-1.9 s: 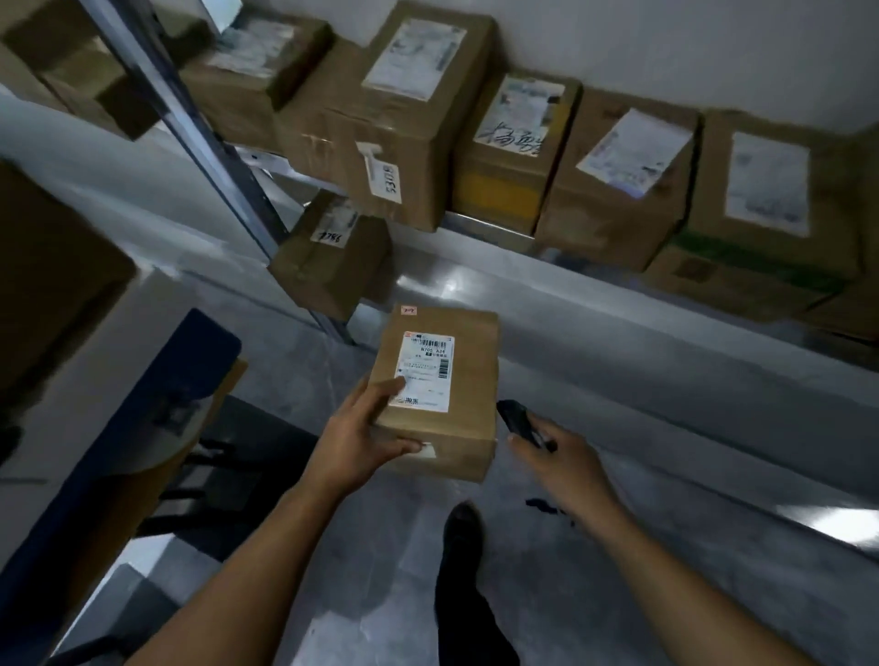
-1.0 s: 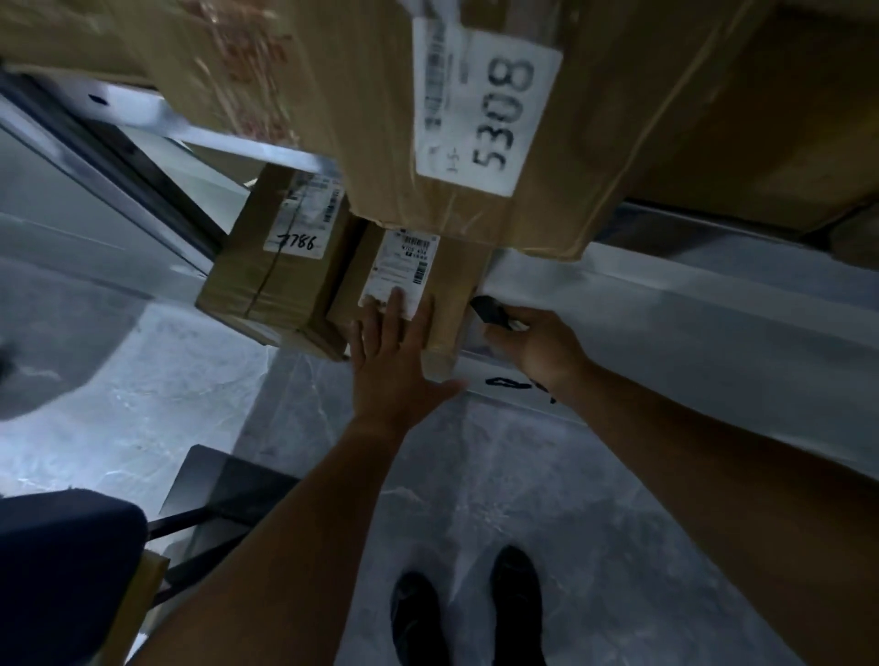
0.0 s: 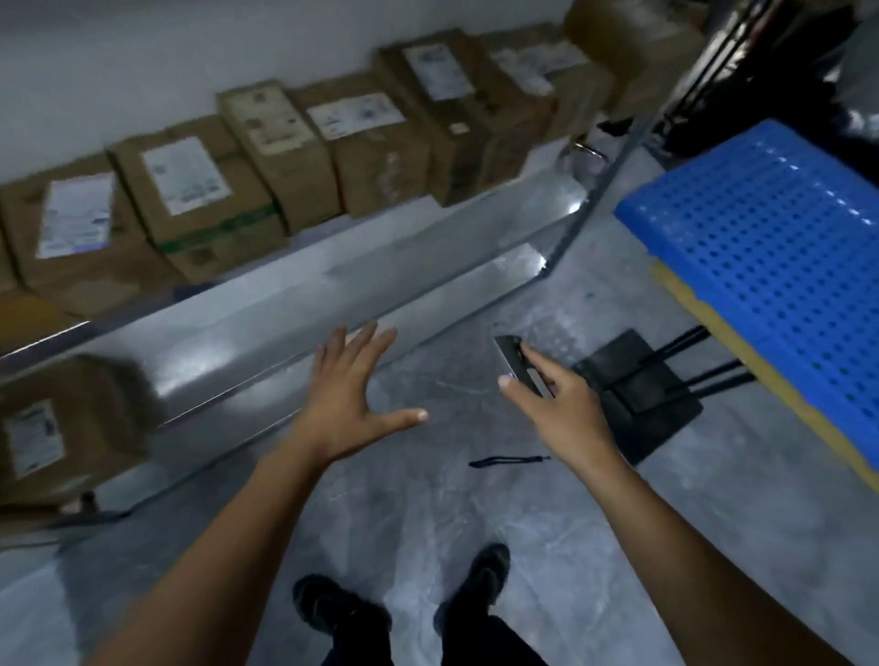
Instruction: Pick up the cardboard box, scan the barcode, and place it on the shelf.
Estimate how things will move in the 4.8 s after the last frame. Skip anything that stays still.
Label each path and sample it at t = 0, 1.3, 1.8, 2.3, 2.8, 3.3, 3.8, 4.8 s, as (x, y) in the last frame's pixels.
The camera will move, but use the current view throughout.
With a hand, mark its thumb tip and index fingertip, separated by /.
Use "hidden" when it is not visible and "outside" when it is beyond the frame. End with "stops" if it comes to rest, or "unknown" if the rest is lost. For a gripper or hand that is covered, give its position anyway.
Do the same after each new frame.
cardboard box with yellow tape: hidden outside outside outside outside outside outside (399, 550)
black handheld barcode scanner: (523, 367) outside outside outside outside outside outside (480, 478)
left hand: (425, 417)/(393, 329) outside outside outside outside (862, 307)/outside (853, 384)/(865, 318) (425, 605)/(343, 575)
right hand: (502, 378)/(518, 341) outside outside outside outside outside outside (481, 509)/(464, 456)

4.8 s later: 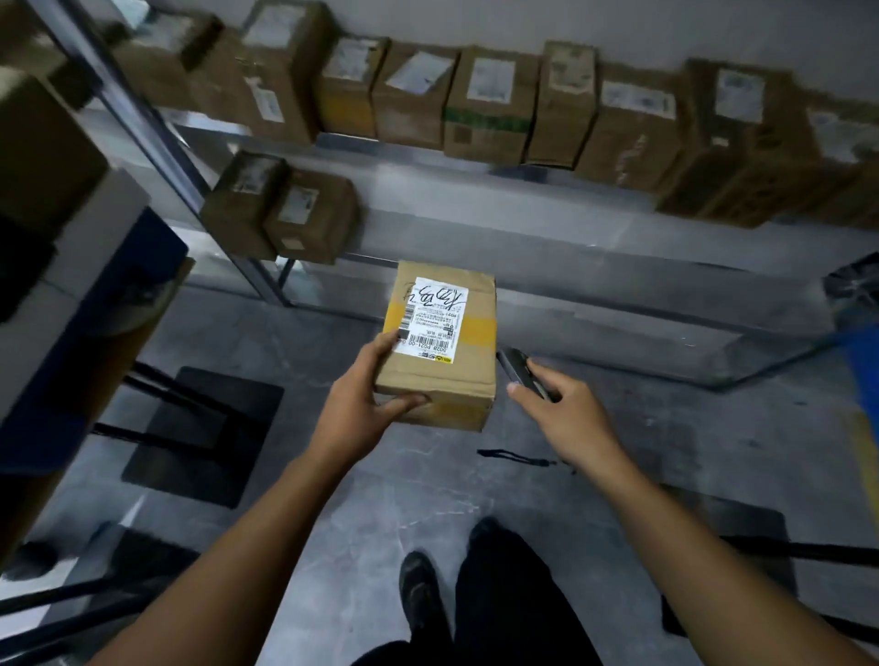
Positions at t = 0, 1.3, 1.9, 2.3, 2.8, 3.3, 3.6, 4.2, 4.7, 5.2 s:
cardboard box with yellow tape: (441, 343) (367, 216) stops
black handheld barcode scanner: (523, 373) (396, 239) (444, 263) (600, 367) outside outside outside outside outside outside
left hand: (425, 402)/(401, 329) (382, 259)/(363, 226) (411, 250)/(404, 224) (544, 344)/(569, 290) outside outside outside outside outside outside
right hand: (508, 384)/(523, 358) (388, 238)/(397, 237) (433, 263)/(455, 257) (579, 366)/(621, 359) outside outside outside outside outside outside

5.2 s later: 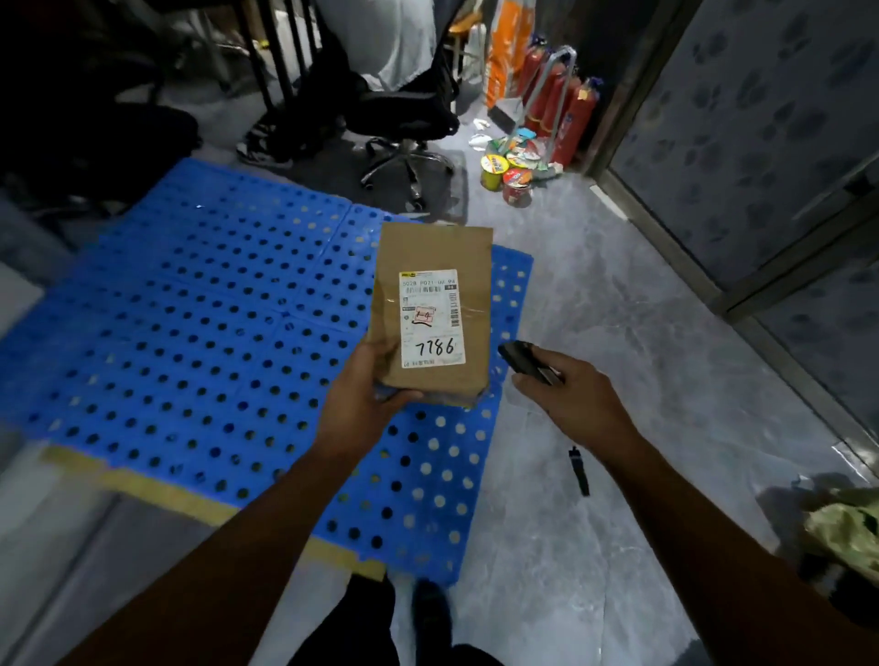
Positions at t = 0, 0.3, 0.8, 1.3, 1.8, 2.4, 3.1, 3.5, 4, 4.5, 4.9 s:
cardboard box marked 7786: (433, 314) (329, 398) outside outside outside outside outside outside stops
black handheld barcode scanner: (529, 364) (426, 445) (79, 624) outside outside outside outside outside outside outside outside
left hand: (415, 391)/(391, 342) (327, 520)/(281, 474) outside outside outside outside outside outside outside outside outside
right hand: (515, 374)/(527, 342) (411, 464)/(408, 426) outside/(75, 580) outside outside outside outside outside outside outside outside

